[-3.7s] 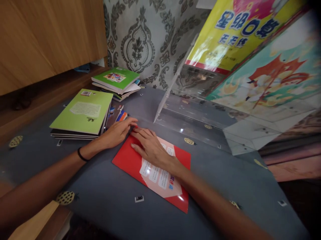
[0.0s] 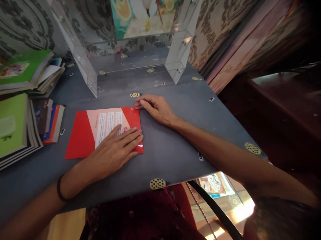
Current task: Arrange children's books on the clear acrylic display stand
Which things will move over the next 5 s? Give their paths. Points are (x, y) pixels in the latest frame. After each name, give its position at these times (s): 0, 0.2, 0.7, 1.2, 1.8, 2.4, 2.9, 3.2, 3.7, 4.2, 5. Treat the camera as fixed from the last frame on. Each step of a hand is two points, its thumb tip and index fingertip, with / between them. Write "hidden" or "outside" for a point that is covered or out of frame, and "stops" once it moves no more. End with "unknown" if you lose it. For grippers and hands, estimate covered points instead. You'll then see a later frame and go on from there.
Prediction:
red children's picture puzzle book: (106, 132) (106, 132) (106, 132) (106, 132) (106, 132) (106, 132) (105, 133) (102, 129) (103, 131) (94, 124) (64, 105)
left hand: (138, 151)/(145, 137) (137, 158)/(144, 142) (131, 169)/(138, 155) (105, 170)/(112, 154) (86, 160)/(92, 147) (87, 161)/(92, 147) (106, 154)/(106, 141) (95, 148)/(102, 142) (95, 151)/(100, 144) (79, 143)/(87, 143) outside/(28, 128)
right hand: (139, 101)/(134, 103) (139, 101)/(134, 103) (138, 103)/(133, 103) (118, 144)/(110, 135) (86, 155)/(80, 136) (90, 132)/(85, 121) (98, 118)/(94, 115) (97, 124)/(94, 123) (103, 126)/(102, 126) (120, 104)/(119, 117) (94, 116)/(98, 117)

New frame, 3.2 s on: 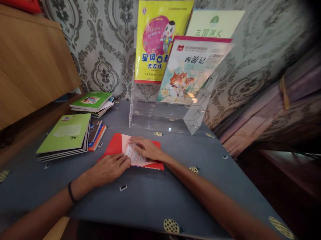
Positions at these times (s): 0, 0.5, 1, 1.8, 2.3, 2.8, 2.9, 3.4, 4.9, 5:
red children's picture puzzle book: (131, 151) (132, 153) (130, 146) (128, 131) (131, 161) stops
left hand: (124, 165)/(129, 162) (125, 167)/(128, 163) (122, 156)/(122, 158) (104, 126)/(104, 137) (114, 151)/(106, 160) (115, 151)/(118, 145) (115, 151)/(118, 142) (114, 150)/(117, 145) (147, 173)/(152, 161) (149, 174)/(153, 162)
right hand: (131, 146)/(127, 145) (136, 149)/(132, 149) (155, 139)/(147, 147) (143, 142)/(139, 142) (142, 158)/(146, 158) (113, 149)/(111, 140) (109, 148)/(108, 139) (110, 148)/(112, 139) (149, 146)/(143, 142) (149, 147)/(143, 142)

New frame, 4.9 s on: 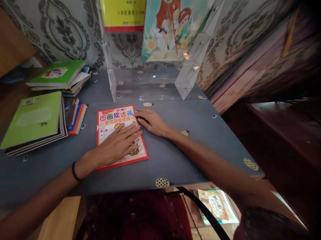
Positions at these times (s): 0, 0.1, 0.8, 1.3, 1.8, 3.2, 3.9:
red children's picture puzzle book: (120, 137) (120, 137) (120, 137) (119, 136) (119, 136) (118, 127) (110, 108)
left hand: (137, 146)/(142, 133) (140, 146)/(143, 134) (140, 161)/(150, 154) (104, 140)/(114, 129) (98, 141)/(105, 131) (99, 115)/(98, 104) (80, 106)/(87, 98)
right hand: (138, 119)/(131, 115) (137, 120)/(131, 116) (136, 122)/(131, 116) (126, 138)/(120, 135) (107, 183)/(94, 168) (130, 109)/(129, 100) (133, 96)/(133, 103)

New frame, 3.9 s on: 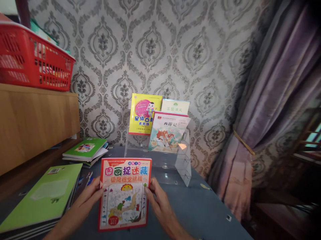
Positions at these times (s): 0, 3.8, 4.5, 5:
red children's picture puzzle book: (125, 193) (147, 114) stops
left hand: (103, 187)/(106, 176) (135, 115)/(136, 113) (131, 117)/(132, 115) (133, 120)/(132, 119)
right hand: (145, 186)/(143, 190) (160, 109)/(161, 107) (161, 107)/(161, 104) (161, 105)/(159, 102)

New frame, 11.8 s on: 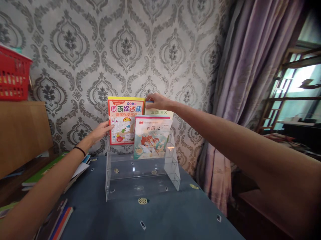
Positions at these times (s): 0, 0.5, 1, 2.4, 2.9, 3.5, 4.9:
left hand: (116, 126)/(118, 123) (116, 127)/(118, 124) (116, 126)/(118, 124) (122, 114)/(119, 113) (123, 115)/(120, 113) (123, 115)/(120, 113) (137, 105)/(136, 102)

